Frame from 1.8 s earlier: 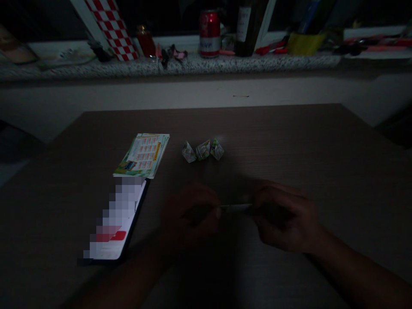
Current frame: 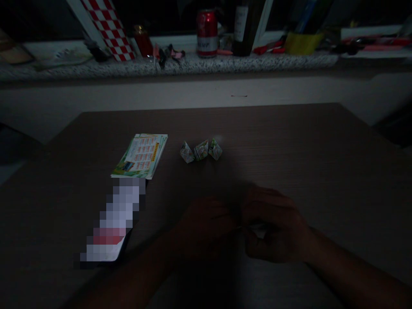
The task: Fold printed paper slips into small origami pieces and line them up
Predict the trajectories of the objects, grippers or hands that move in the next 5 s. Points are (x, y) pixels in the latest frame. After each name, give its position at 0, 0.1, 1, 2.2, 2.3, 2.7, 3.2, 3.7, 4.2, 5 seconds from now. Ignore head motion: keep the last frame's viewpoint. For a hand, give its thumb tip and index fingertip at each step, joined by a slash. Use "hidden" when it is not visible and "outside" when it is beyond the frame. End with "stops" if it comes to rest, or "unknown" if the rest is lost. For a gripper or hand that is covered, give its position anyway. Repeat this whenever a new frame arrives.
small folded printed paper slip: (242, 227) (243, 226) (231, 212) (228, 207) (228, 208) (227, 207) (227, 207) (228, 206) (228, 206) (231, 208)
left hand: (233, 230)/(232, 237) (233, 230)/(232, 236) (226, 212)/(218, 225) (221, 216)/(224, 211) (221, 215)/(223, 212) (219, 211)/(218, 211) (217, 203)/(216, 204) (217, 201)/(217, 202) (217, 200)/(217, 199) (219, 211)/(227, 194)
right hand: (247, 226)/(248, 232) (250, 224)/(251, 231) (247, 201)/(248, 207) (240, 214)/(234, 209) (240, 213)/(235, 210) (240, 210)/(238, 210) (236, 202)/(239, 207) (234, 199)/(239, 206) stops

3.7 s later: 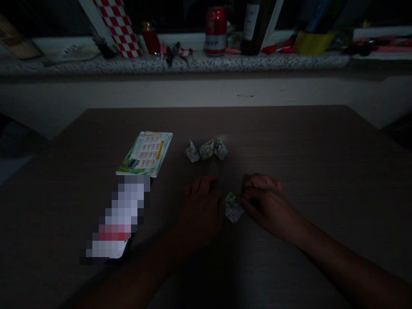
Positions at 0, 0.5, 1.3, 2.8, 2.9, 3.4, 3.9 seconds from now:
small folded printed paper slip: (233, 207) (233, 207) (236, 208) (237, 205) (236, 205) (237, 207) (241, 208)
left hand: (223, 201)/(222, 202) (223, 200)/(222, 199) (224, 211)/(232, 195) (225, 208)/(233, 193) (227, 207)/(233, 193) (232, 208)/(229, 195) (236, 207)/(235, 209)
right hand: (240, 200)/(245, 207) (240, 198)/(246, 206) (239, 198)/(246, 206) (242, 204)/(233, 192) (241, 204)/(231, 193) (237, 204)/(236, 202) (240, 202)/(239, 199)

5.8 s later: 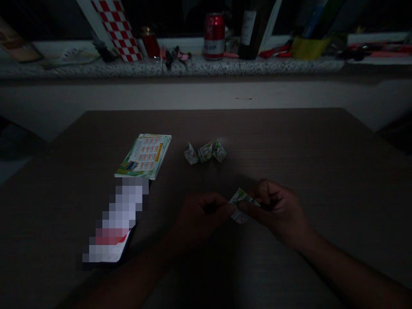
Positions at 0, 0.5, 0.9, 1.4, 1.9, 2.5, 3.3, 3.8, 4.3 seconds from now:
small folded printed paper slip: (241, 205) (242, 202) (241, 204) (240, 206) (234, 202) (237, 217) (233, 206) (230, 208) (236, 223)
left hand: (233, 207)/(230, 214) (228, 206)/(227, 213) (230, 204)/(228, 214) (232, 206)/(229, 216) (229, 201)/(223, 210) (232, 204)/(229, 212) (234, 212)/(234, 208) (229, 213)/(231, 208) (230, 223)/(235, 216)
right hand: (243, 203)/(269, 206) (243, 202)/(273, 206) (242, 203)/(272, 208) (240, 203)/(266, 208) (242, 202)/(262, 204) (243, 207)/(236, 202) (242, 207)/(240, 205) (242, 214)/(240, 213) (246, 225)/(241, 222)

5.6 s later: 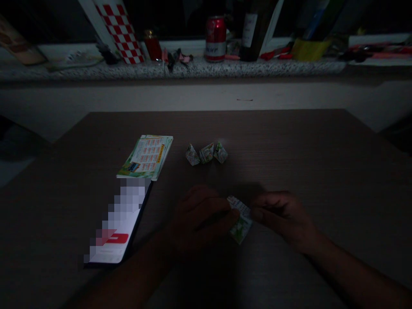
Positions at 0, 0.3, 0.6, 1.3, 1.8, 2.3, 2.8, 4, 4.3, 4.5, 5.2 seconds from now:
small folded printed paper slip: (239, 220) (238, 204) (233, 209) (235, 202) (240, 199) (241, 203) (239, 200) (234, 215) (236, 214) (238, 212) (241, 213)
left hand: (228, 220)/(238, 218) (217, 208)/(227, 186) (238, 215)/(238, 216) (236, 209)/(238, 206) (225, 202)/(232, 197) (228, 215)/(237, 209) (229, 209)/(231, 213) (233, 209)/(233, 211) (235, 207)/(237, 212) (233, 203)/(236, 208) (234, 204)/(234, 212)
right hand: (250, 212)/(249, 217) (251, 206)/(254, 213) (243, 214)/(243, 218) (245, 208)/(248, 217) (252, 205)/(249, 200) (251, 215)/(248, 207) (249, 207)/(247, 210) (241, 216)/(250, 224) (244, 211)/(252, 215) (243, 206)/(251, 203) (242, 214)/(249, 233)

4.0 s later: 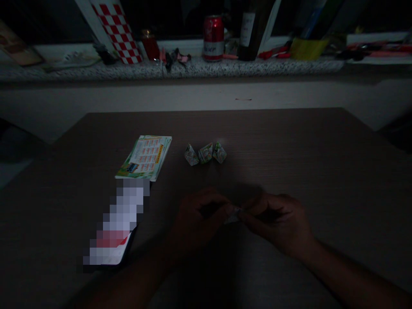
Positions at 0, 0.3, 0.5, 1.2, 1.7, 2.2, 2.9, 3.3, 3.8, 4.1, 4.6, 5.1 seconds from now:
small folded printed paper slip: (233, 215) (235, 214) (236, 212) (240, 212) (240, 216) (239, 213) (241, 212) (238, 207) (235, 211) (234, 212) (241, 211) (249, 214)
left hand: (232, 209)/(232, 211) (233, 207)/(236, 211) (231, 203)/(235, 208) (232, 204)/(232, 212) (235, 209)/(232, 217) (233, 206)/(230, 214) (233, 206)/(231, 213) (230, 201)/(228, 210) (232, 204)/(228, 210) (231, 205)/(227, 212) (231, 204)/(230, 213) (237, 209)/(242, 216)
right hand: (240, 216)/(249, 224) (242, 211)/(251, 215) (242, 205)/(249, 203) (241, 213)/(248, 233) (249, 206)/(255, 234) (248, 208)/(258, 236) (238, 225)/(251, 240) (236, 228)/(256, 239) (238, 224)/(238, 231) (240, 219)/(235, 227) (240, 211)/(238, 210) (242, 215)/(245, 214)

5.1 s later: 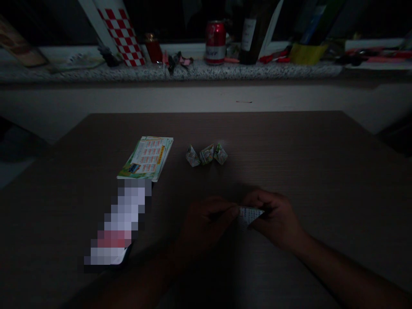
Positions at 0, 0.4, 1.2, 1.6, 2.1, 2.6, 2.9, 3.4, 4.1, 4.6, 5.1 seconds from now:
small folded printed paper slip: (250, 215) (237, 206) (247, 225) (245, 222) (241, 214) (239, 208) (237, 211) (243, 217) (246, 225) (240, 213) (240, 219)
left hand: (238, 210)/(243, 217) (233, 200)/(230, 207) (242, 220)/(238, 233) (241, 217)/(235, 230) (239, 210)/(235, 220) (235, 204)/(233, 214) (234, 203)/(232, 213) (239, 211)/(234, 222) (237, 210)/(227, 231) (231, 202)/(224, 223) (231, 202)/(226, 225)
right hand: (243, 216)/(246, 215) (240, 212)/(245, 225) (250, 215)/(261, 241) (252, 212)/(261, 236) (241, 225)/(254, 246) (239, 231)/(257, 243) (242, 221)/(242, 235) (241, 219)/(248, 230) (242, 227)/(243, 233) (242, 215)/(246, 228) (243, 219)/(236, 211)

